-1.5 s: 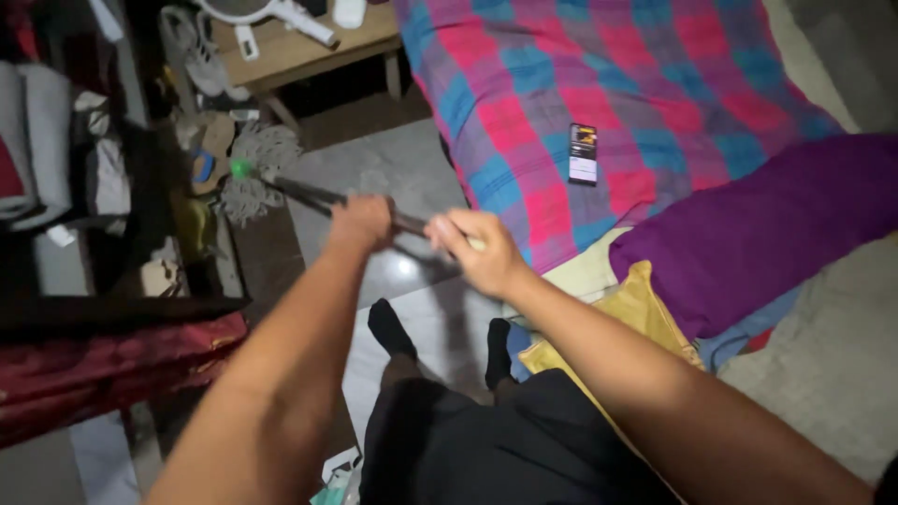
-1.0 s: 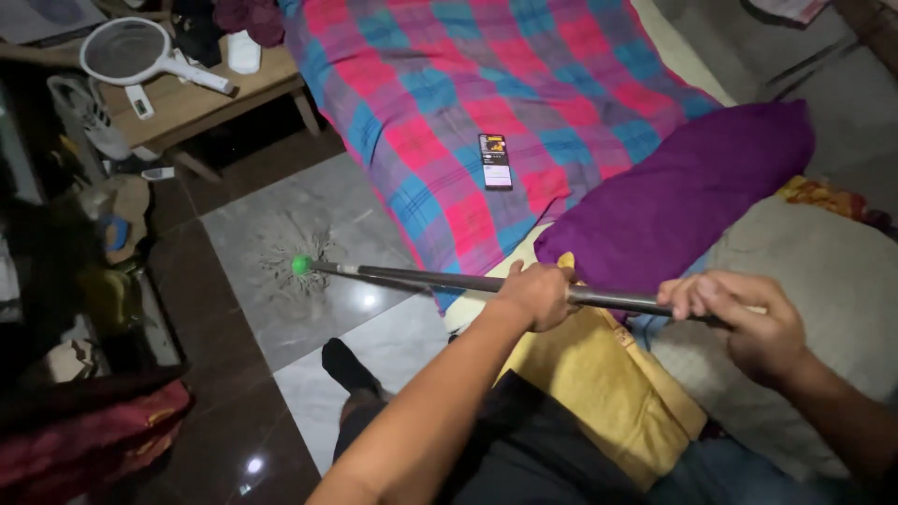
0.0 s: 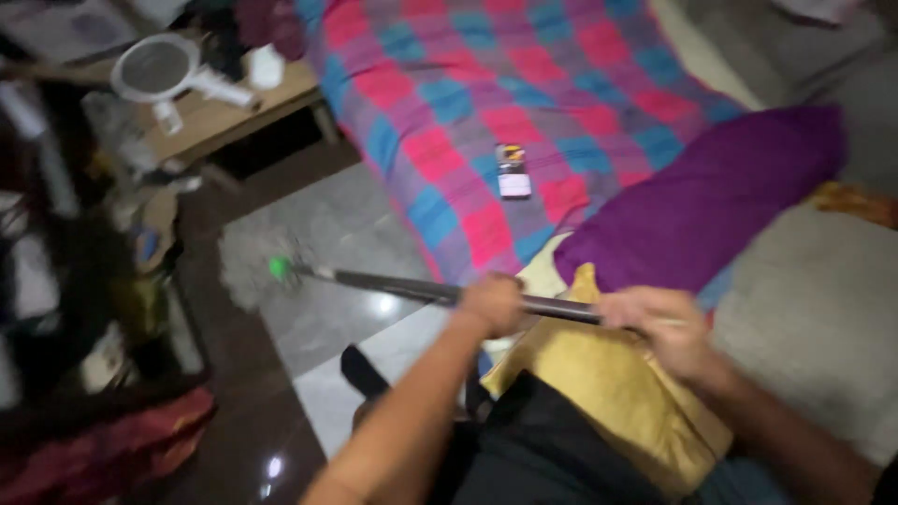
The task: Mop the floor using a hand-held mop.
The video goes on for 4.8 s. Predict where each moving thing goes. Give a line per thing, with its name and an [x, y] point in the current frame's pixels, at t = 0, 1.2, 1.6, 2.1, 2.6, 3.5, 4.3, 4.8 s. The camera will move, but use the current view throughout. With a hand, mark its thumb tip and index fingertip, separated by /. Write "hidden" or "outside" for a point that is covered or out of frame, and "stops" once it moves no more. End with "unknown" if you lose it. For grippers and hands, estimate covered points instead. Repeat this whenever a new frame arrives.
string mop with dark handle and green hub: [407, 288] [437, 286] [384, 274] [234, 263] [452, 281] [415, 300] [304, 351] [484, 288]
left hand: [522, 313]/[517, 302] [556, 317]/[555, 285] [501, 302]/[497, 274] [306, 279]/[305, 255] [591, 310]/[585, 296] [535, 313]/[519, 303] [393, 328]/[389, 323] [612, 269]/[588, 265]
right hand: [631, 314]/[617, 323] [669, 317]/[655, 332] [597, 304]/[579, 311] [332, 282]/[336, 299] [726, 289]/[717, 324] [648, 305]/[628, 311] [451, 305]/[460, 331] [776, 192]/[767, 232]

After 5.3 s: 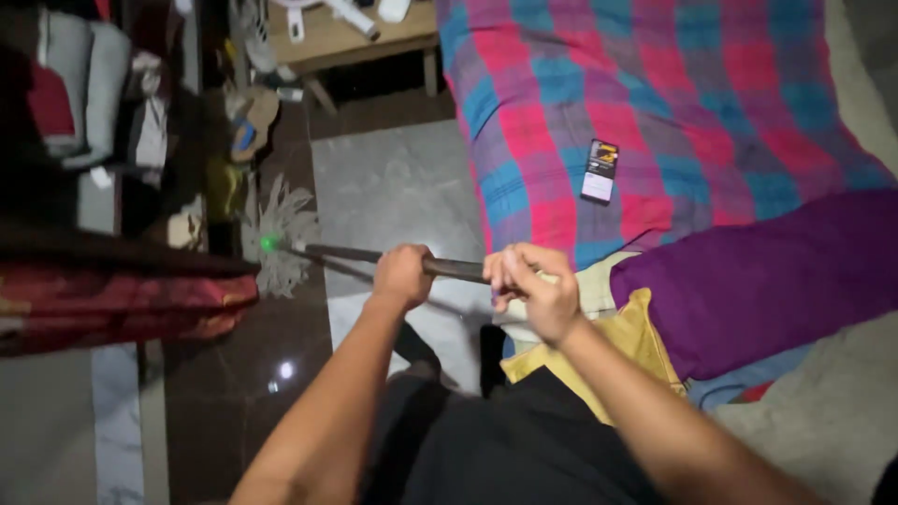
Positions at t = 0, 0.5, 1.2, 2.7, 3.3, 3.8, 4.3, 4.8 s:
string mop with dark handle and green hub: [354, 254] [556, 286] [432, 278] [410, 276] [144, 364] [375, 318] [272, 344] [273, 339]
left hand: [430, 274]/[429, 271] [683, 316]/[658, 301] [516, 294]/[507, 285] [531, 243]/[516, 241] [251, 345]/[240, 332] [489, 302]/[483, 297] [393, 324]/[381, 318] [380, 316]/[380, 311]
right hand: [512, 257]/[501, 283] outside/[896, 326] [633, 290]/[607, 294] [653, 164]/[646, 193] [237, 325]/[246, 342] [569, 261]/[554, 271] [413, 297]/[413, 317] [410, 278]/[407, 296]

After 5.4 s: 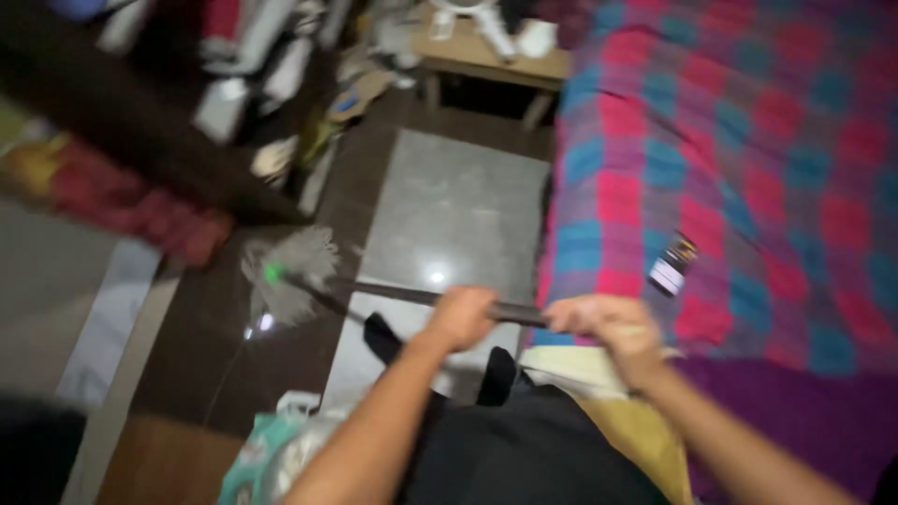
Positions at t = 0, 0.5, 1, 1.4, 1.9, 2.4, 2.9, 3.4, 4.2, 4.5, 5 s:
string mop with dark handle and green hub: [393, 292] [370, 294] [482, 298] [277, 276] [532, 292] [304, 276] [459, 289] [388, 293] [519, 294] [371, 274] [208, 261]
left hand: [492, 319]/[489, 308] [470, 317]/[462, 312] [598, 329]/[586, 316] [367, 296]/[367, 287] [677, 323]/[645, 309] [395, 298]/[391, 285] [582, 313]/[560, 300] [476, 320]/[471, 310] [646, 302]/[624, 293] [456, 270]/[449, 268] [292, 268]/[295, 255]
right hand: [587, 320]/[583, 335] [543, 311]/[528, 317] [737, 315]/[725, 338] [401, 278]/[397, 299] [812, 287]/[784, 308] [444, 285]/[435, 304] [689, 314]/[678, 317] [559, 317]/[544, 327] [790, 243]/[777, 284] [524, 222]/[514, 250] [301, 199]/[312, 225]

